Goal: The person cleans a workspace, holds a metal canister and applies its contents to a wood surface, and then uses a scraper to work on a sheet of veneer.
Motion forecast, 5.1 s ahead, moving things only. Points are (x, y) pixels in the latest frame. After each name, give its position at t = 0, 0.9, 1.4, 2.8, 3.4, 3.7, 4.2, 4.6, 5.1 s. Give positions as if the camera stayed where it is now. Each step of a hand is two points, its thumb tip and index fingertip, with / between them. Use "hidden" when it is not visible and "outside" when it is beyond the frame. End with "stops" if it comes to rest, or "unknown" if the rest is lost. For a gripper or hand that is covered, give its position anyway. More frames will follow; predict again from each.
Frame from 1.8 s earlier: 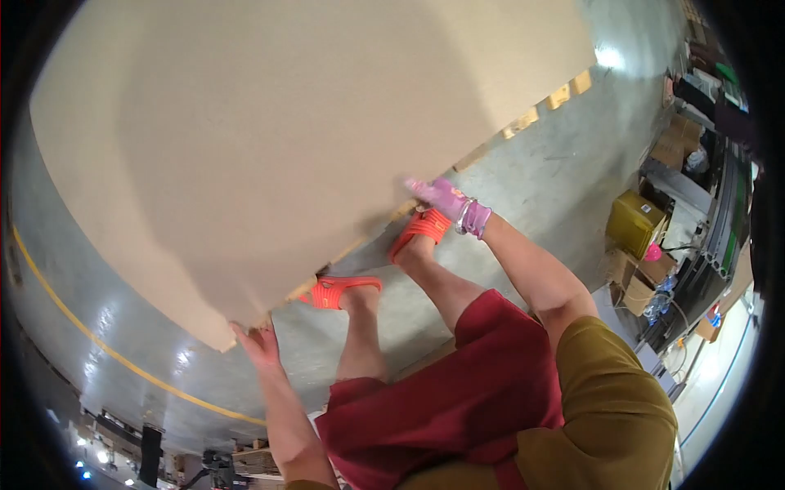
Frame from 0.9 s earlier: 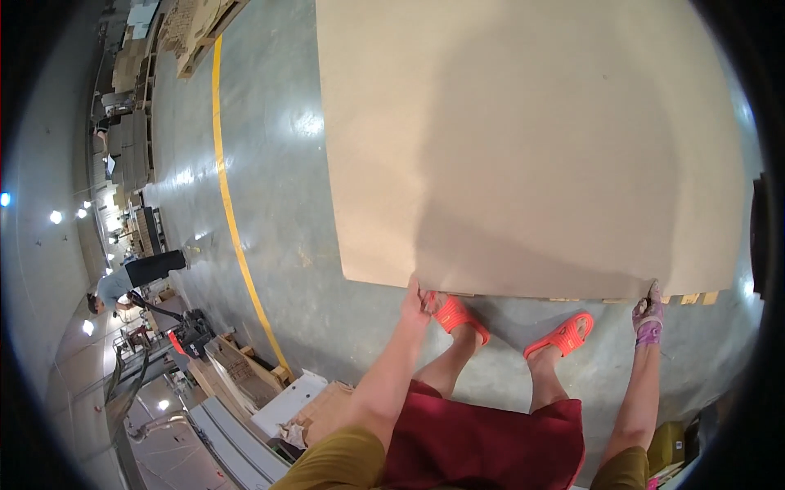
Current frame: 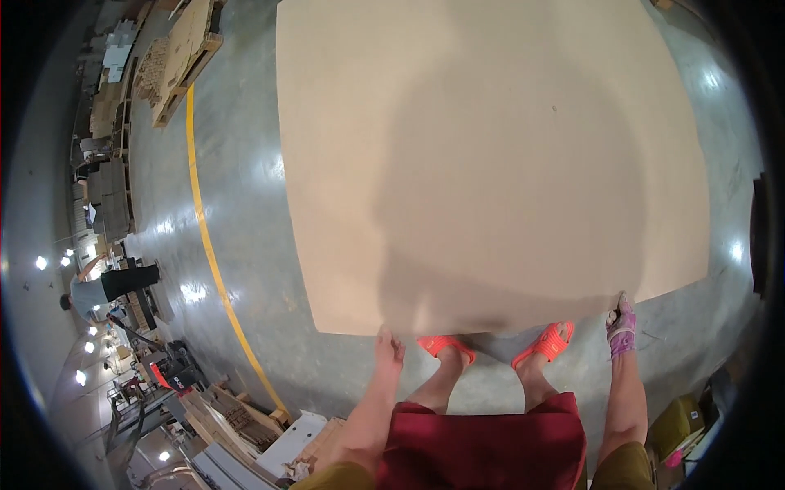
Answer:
large tan fiberboard sheet: (485, 129) (532, 118) (532, 118) (558, 123) (533, 104) (532, 120) (509, 109) stops
left hand: (384, 328)/(388, 330) (426, 399)/(418, 380) (417, 371)/(415, 367) (691, 153)/(697, 142) (672, 127)/(674, 126) (673, 146)/(677, 143) (651, 322)/(652, 304) (683, 393)/(666, 397) unknown
right hand: (624, 294)/(620, 301) (595, 427)/(592, 430) (664, 391)/(666, 383) (684, 277)/(685, 269) (674, 287)/(673, 287) (667, 300)/(667, 299) (681, 352)/(677, 349) (716, 390)/(710, 389) unknown

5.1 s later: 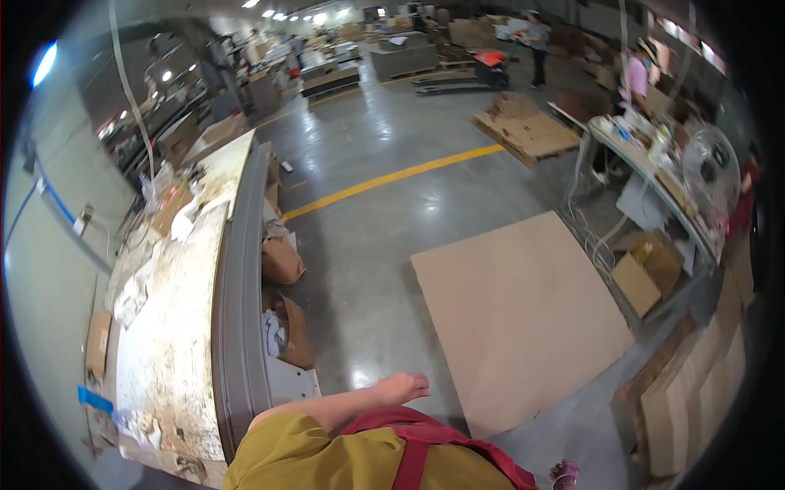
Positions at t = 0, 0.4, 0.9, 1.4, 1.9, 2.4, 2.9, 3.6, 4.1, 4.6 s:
white cloth rag: (186, 223) (186, 223) (186, 223) (186, 223) (186, 223) (170, 211) (180, 311) (179, 304) (175, 291) (175, 291)
white sheet of round stickers: hidden hidden hidden hidden hidden hidden (175, 227) (177, 203) (206, 234) (212, 229)
left hand: (427, 392)/(424, 388) (343, 334)/(345, 328) (292, 282)/(290, 270) (243, 294)/(240, 290) (202, 331)/(197, 326) (199, 330)/(196, 328) (196, 292)/(186, 296) (196, 293)/(185, 293) (196, 244)/(205, 242) (202, 237)/(205, 237)
right hand: (568, 455)/(564, 455) (461, 359)/(462, 360) (457, 297)/(458, 303) (311, 232)/(313, 233) (195, 209)/(195, 195) (174, 200)/(170, 197) (182, 228)/(180, 228) (184, 197)/(183, 201) (213, 221)/(211, 221) (223, 205)/(227, 198)

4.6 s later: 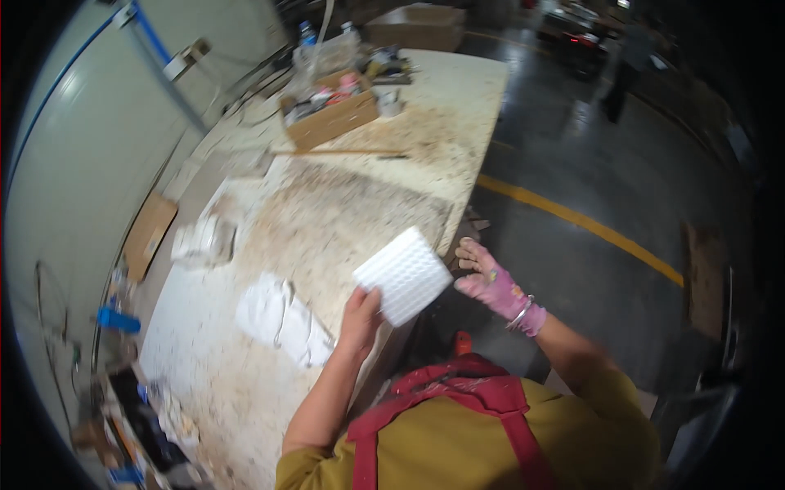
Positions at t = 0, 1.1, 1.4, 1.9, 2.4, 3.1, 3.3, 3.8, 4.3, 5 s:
white cloth rag: (282, 318) (306, 269) (266, 242) (271, 202) (258, 272) (327, 289) (227, 356) (507, 316) (239, 337) (475, 288)
white sheet of round stickers: (402, 276) (447, 150) (444, 156) (454, 153) (455, 143) (553, 227) (529, 244) (569, 283) (574, 331) (610, 336)
left hand: (376, 289)/(380, 277) (281, 251)/(273, 242) (247, 227)/(236, 227) (265, 195)/(262, 186) (254, 249)/(246, 241) (296, 293)/(298, 286) (213, 347)/(203, 351) (491, 316)/(506, 303) (226, 315)/(219, 308) (454, 289)/(467, 279)
right hand: (458, 284)/(464, 243) (459, 151)/(457, 148) (459, 158)/(460, 155) (469, 157)/(470, 154) (476, 146)/(472, 147) (571, 238)/(570, 233) (551, 254)/(545, 249) (583, 294)/(580, 289) (585, 339)/(587, 328) (615, 354)/(617, 343)

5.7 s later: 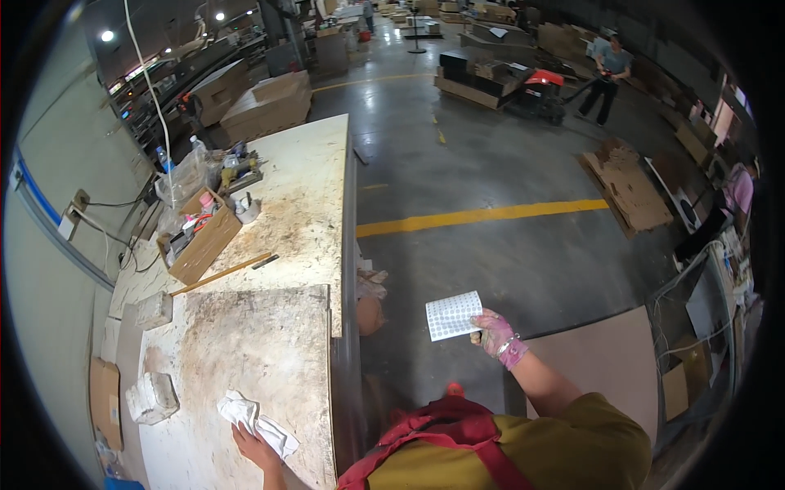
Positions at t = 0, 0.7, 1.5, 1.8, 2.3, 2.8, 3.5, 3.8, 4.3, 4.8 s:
white cloth rag: (254, 421) (259, 410) (247, 425) (251, 421) (256, 415) (267, 428) (251, 432) (232, 463) (229, 462) (241, 429)
white sheet of round stickers: (454, 315) (475, 379) (463, 359) (461, 382) (461, 378) (448, 373) (433, 388) (458, 371) (443, 365) (446, 361)
left hand: (254, 433)/(239, 424) (262, 422)/(247, 413) (243, 430)/(230, 427) (246, 426)/(233, 423) (246, 423)/(243, 412) (274, 433)/(258, 425) (253, 440)/(241, 432) (230, 467)/(220, 463) (231, 467)/(220, 467) (240, 437)/(229, 429)
right hand: (472, 319)/(469, 315) (485, 366)/(482, 372) (473, 354)/(469, 351) (472, 378)/(466, 374) (471, 378)/(466, 370) (459, 374)/(460, 361) (445, 387)/(441, 378) (471, 372)/(468, 365) (456, 366)/(452, 360) (460, 359)/(457, 351)

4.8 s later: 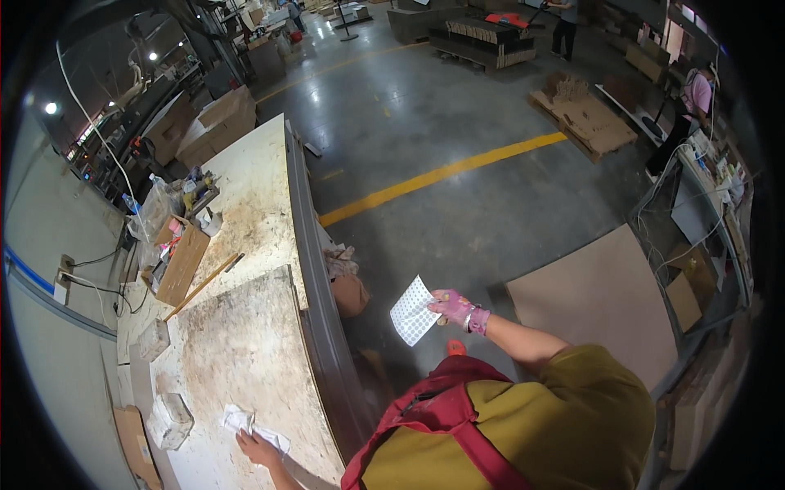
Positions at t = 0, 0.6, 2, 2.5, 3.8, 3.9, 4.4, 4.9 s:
white cloth rag: (251, 428) (258, 410) (258, 410) (258, 410) (259, 418) (258, 413) (237, 338) (234, 289)
white sheet of round stickers: (415, 311) (396, 316) (370, 350) (368, 346) (426, 280) (431, 269) (432, 256) (416, 236)
left hand: (253, 436)/(242, 431) (288, 348)/(304, 335) (344, 370)/(346, 371) (337, 361)/(339, 365) (243, 434)/(233, 439) (239, 416)/(226, 417) (243, 342)/(228, 343) (237, 293)/(226, 294)
right hand: (426, 305)/(424, 300) (419, 304)/(408, 298) (396, 331)/(396, 328) (392, 335)/(392, 335) (446, 274)/(443, 271) (450, 264)/(448, 261) (451, 254)/(449, 252) (434, 239)/(433, 239)

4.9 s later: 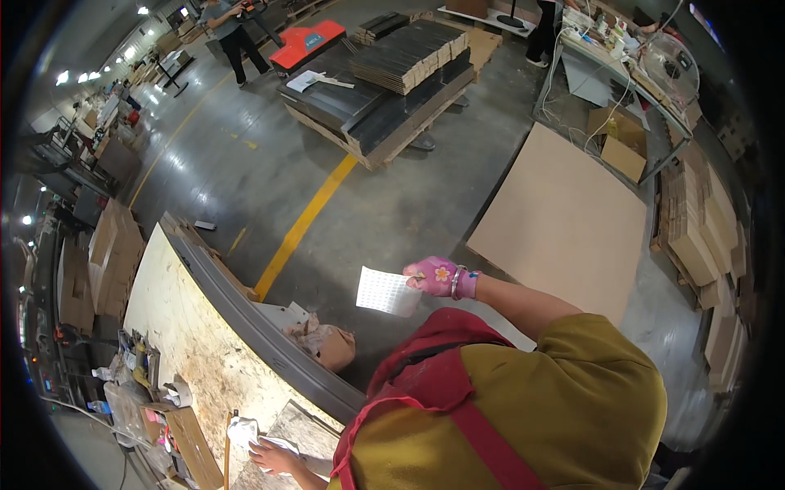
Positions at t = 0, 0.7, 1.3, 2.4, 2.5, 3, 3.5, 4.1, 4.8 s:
white cloth rag: (254, 439) (252, 441) (219, 391) hidden hidden hidden hidden hidden hidden
white sheet of round stickers: (388, 292) (367, 272) (329, 231) (256, 168) (244, 182) (236, 177) (266, 149) (267, 125) (238, 87)
left hand: (259, 439)/(250, 445) (257, 446)/(249, 449) (227, 395)/(221, 404) (228, 214)/(239, 218) (238, 203)/(247, 206) (232, 191)/(236, 191) (258, 158)/(262, 160) (259, 133)/(262, 136) (230, 95)/(233, 97)
right hand: (410, 285)/(406, 282) (389, 266)/(392, 263) (347, 224)/(350, 226) (271, 163)/(273, 169) (258, 173)/(261, 179) (290, 188)/(294, 187) (360, 194)/(361, 194) (365, 195)/(365, 195) (378, 184)/(378, 187)

